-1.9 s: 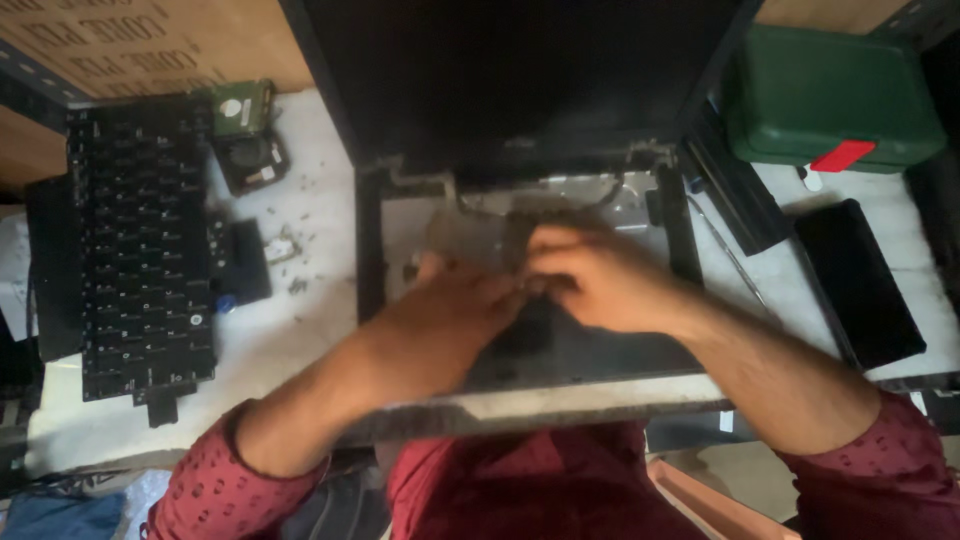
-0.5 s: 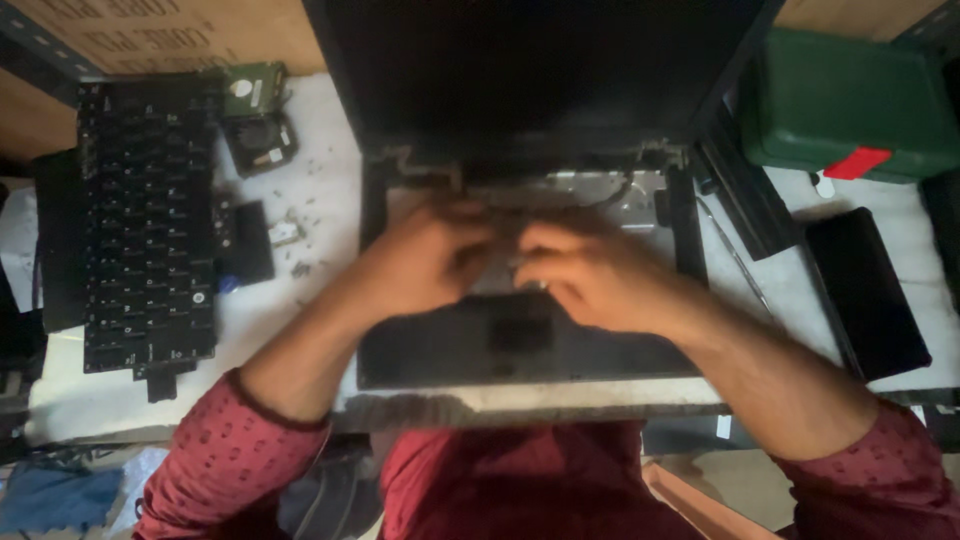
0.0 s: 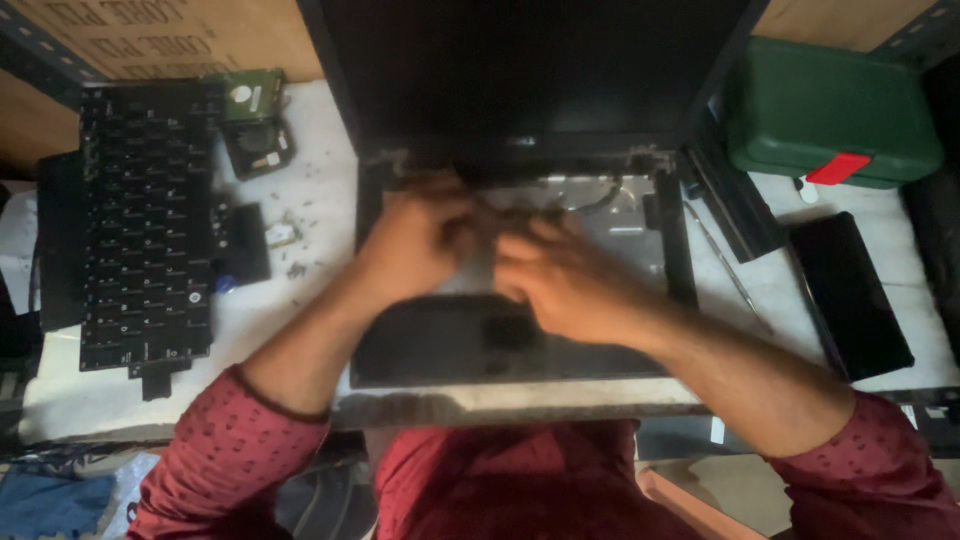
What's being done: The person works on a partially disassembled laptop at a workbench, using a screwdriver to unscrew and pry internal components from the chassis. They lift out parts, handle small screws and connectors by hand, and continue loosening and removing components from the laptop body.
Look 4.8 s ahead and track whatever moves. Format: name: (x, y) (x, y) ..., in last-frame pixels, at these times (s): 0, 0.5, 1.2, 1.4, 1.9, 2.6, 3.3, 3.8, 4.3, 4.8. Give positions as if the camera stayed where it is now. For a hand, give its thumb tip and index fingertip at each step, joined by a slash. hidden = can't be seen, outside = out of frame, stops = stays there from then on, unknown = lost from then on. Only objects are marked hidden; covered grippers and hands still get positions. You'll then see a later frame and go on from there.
thin metal pry tool with flat ends: (723, 261) (723, 261) (729, 231) (727, 219) (601, 237) (599, 218) (593, 208) (648, 228) (690, 270) (702, 308)
left hand: (464, 234)/(485, 217) (509, 293)/(513, 276) (499, 296)/(511, 284) (488, 305)/(495, 301) (485, 319)/(507, 309) (488, 308)/(496, 309) (503, 295)/(506, 281) (512, 287)/(507, 275) (514, 307)/(522, 284) (508, 317)/(518, 287)
right hand: (538, 292)/(523, 299) (565, 267)/(555, 261) (714, 254)/(739, 241) (730, 246)/(753, 240) (605, 244)/(589, 235) (605, 215)/(587, 213) (628, 172)/(609, 183) (620, 248)/(628, 247) (625, 300)/(613, 282) (638, 334)/(614, 331)

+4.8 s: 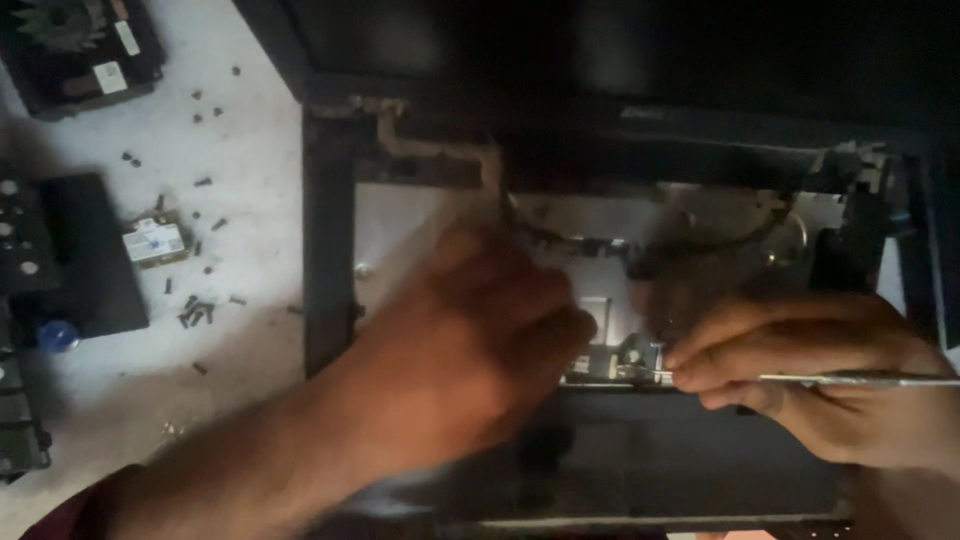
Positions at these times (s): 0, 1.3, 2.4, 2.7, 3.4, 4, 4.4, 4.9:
thin metal pry tool with flat ends: (833, 380) (808, 324) (818, 325) (825, 406) (786, 445) (835, 391) (841, 337) (830, 321)
left hand: (555, 373)/(580, 336) (548, 383)/(571, 340) (560, 365)/(566, 341) (562, 371)/(577, 336) (559, 365)/(569, 334) (557, 360)/(569, 334) (558, 360)/(573, 331) (554, 353)/(578, 320)
right hand: (727, 395)/(691, 383) (701, 354)/(674, 344) (689, 370)/(669, 359) (665, 420)/(676, 392) (633, 400)/(696, 402) (700, 380)/(701, 345) (676, 373)/(671, 345) (669, 359)/(648, 335)

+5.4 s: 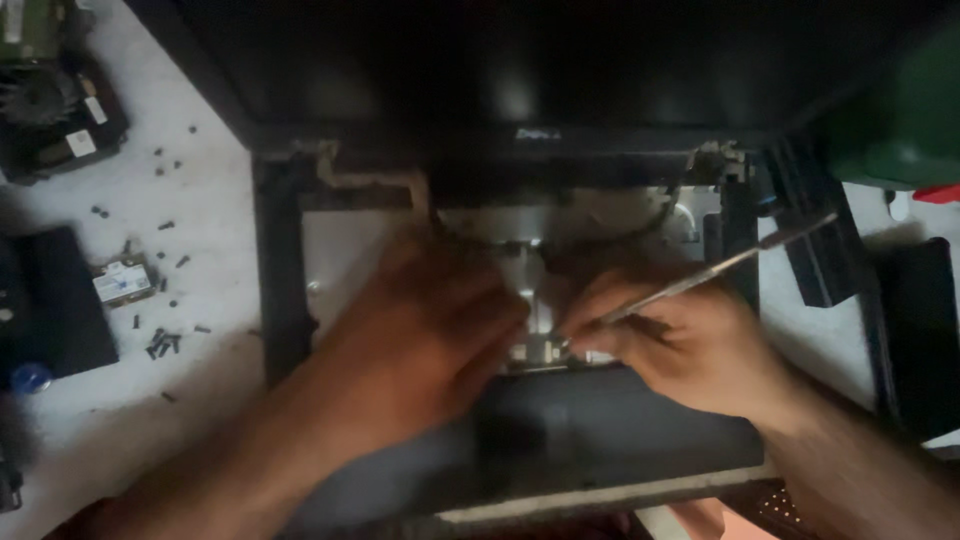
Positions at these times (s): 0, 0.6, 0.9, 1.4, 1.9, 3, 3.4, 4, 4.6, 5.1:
thin metal pry tool with flat ends: (690, 282) (678, 267) (678, 266) (662, 244) (709, 338) (682, 318) (702, 326) (691, 286) (682, 283) (691, 270)
left hand: (503, 352)/(526, 317) (519, 342)/(530, 315) (521, 343)/(532, 313) (523, 344)/(531, 314) (510, 346)/(524, 317) (517, 342)/(531, 313) stops
right hand: (588, 343)/(575, 333) (586, 329)/(575, 319) (584, 332)/(576, 322) (587, 330)/(573, 323) (583, 388)/(578, 363) (567, 358)/(576, 347) (580, 358)/(587, 349) (579, 346)/(576, 330) (574, 342)/(571, 328) (577, 335)/(574, 321)

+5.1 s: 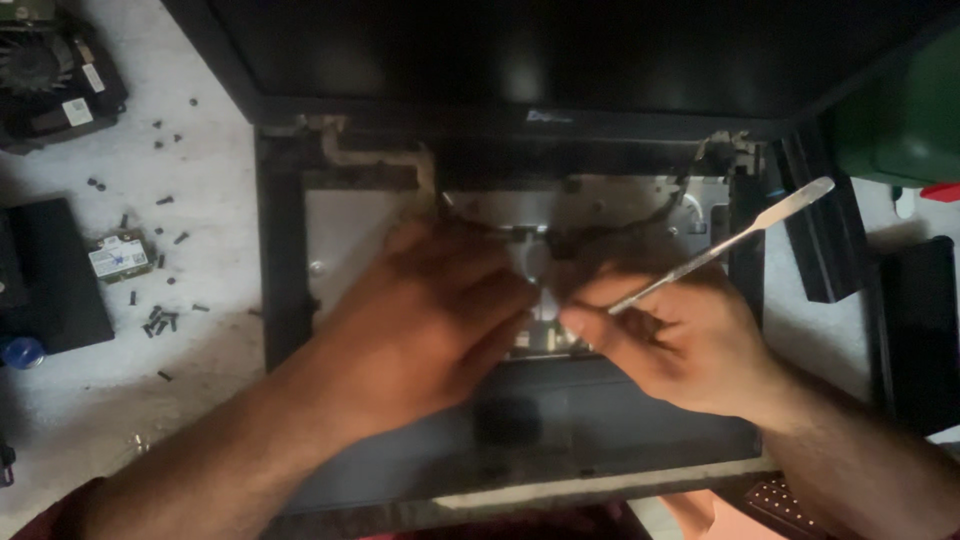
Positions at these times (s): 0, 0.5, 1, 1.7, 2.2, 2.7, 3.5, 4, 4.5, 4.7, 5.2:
thin metal pry tool with flat ends: (696, 264) (700, 230) (588, 276) (571, 291) (566, 320) (483, 300) (446, 255) (455, 256) (458, 262) stops
left hand: (520, 330)/(529, 301) (519, 337)/(531, 307) (510, 337)/(535, 303) (518, 327)/(537, 298) (508, 333)/(530, 301) (510, 317)/(524, 317) (426, 185)/(449, 248) (445, 193)/(466, 253) (451, 198)/(470, 258) stops
right hand: (579, 326)/(576, 312) (617, 318)/(599, 318) (593, 333)/(569, 330) (580, 336)/(564, 328) (602, 348)/(579, 315) (586, 362)/(580, 334) (583, 364)/(575, 338) (588, 353)/(588, 340) (592, 353)/(595, 345) (588, 358)/(586, 343) (597, 363)/(562, 338)

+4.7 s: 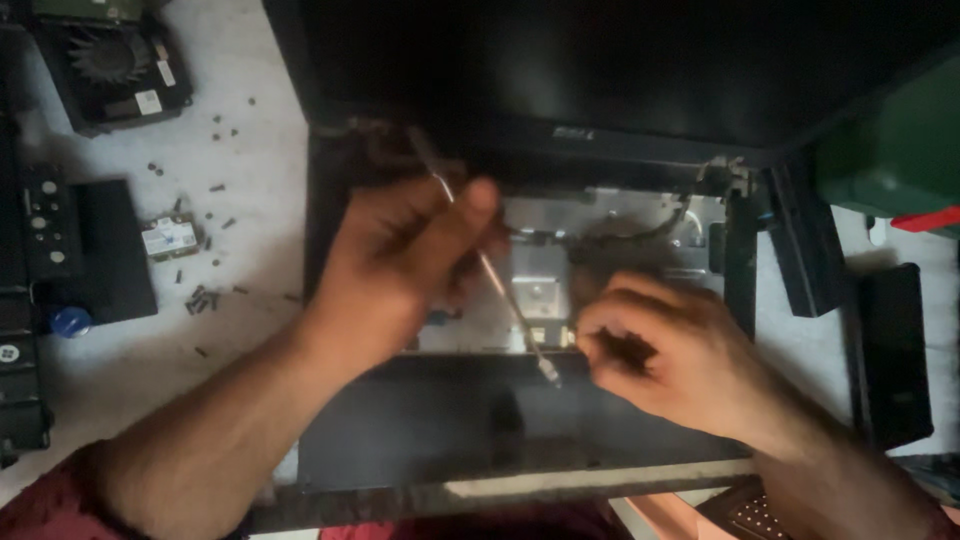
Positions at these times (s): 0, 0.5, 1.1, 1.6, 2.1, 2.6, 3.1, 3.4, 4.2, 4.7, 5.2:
thin metal pry tool with flat ends: (483, 258) (484, 258) (484, 257) (484, 257) (599, 303) (678, 228) (680, 220) (677, 213) (712, 259) (706, 277) (705, 284)
left hand: (479, 197)/(490, 257) (480, 202)/(491, 258) (481, 204)/(488, 263) (478, 202)/(492, 258) (623, 344)/(583, 289) outside outside outside (433, 298)/(427, 292) (433, 303)/(436, 285) (440, 302)/(428, 299)
right hand: (590, 358)/(589, 343) (597, 364)/(565, 339) (605, 376)/(581, 351) (601, 349)/(581, 334) (628, 351)/(603, 329) (662, 309)/(643, 289) (667, 301)/(646, 281) (663, 301)/(651, 270) (664, 324)/(653, 293) (665, 331)/(646, 307) (668, 339)/(651, 315)

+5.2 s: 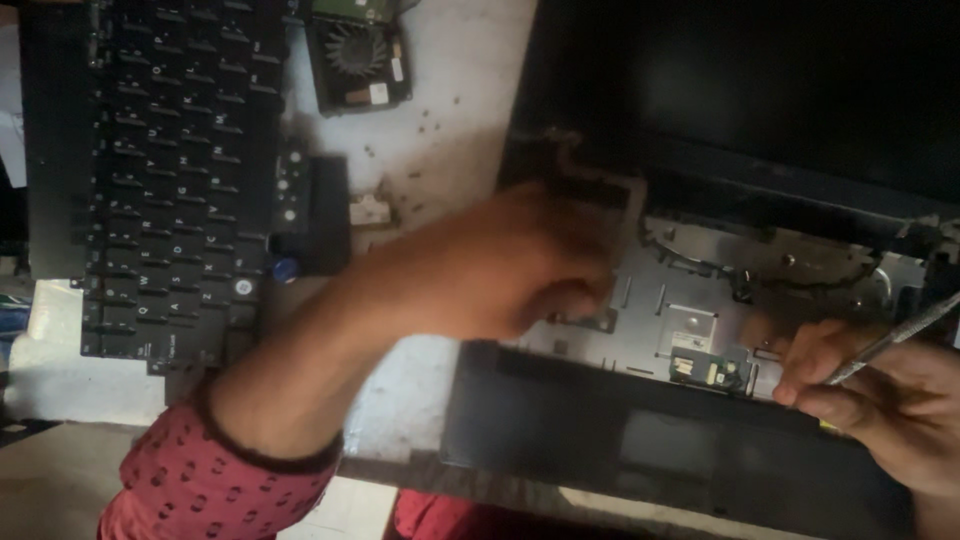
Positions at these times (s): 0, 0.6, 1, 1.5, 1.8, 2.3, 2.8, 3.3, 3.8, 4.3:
thin metal pry tool with flat ends: (878, 349) (870, 348) (868, 350) (865, 335) (847, 330) (838, 318) (838, 321) (831, 369) (754, 397) (708, 385)
left hand: (596, 317)/(582, 310) (574, 329)/(601, 319) (578, 360)/(579, 343) (568, 312)/(611, 297) (553, 273)/(613, 268) (607, 289)/(604, 275) (547, 345)/(587, 281) (558, 273)/(587, 261) (571, 229)/(596, 212) (572, 214)/(603, 208)
right hand: (815, 400)/(798, 370) (803, 394)/(787, 367) (793, 407)/(778, 382) (797, 403)/(782, 375) (793, 394)/(775, 362) (786, 384)/(770, 358) (785, 392)/(767, 364) (782, 384)/(767, 361) (671, 384)/(673, 363) (631, 368)/(627, 351)

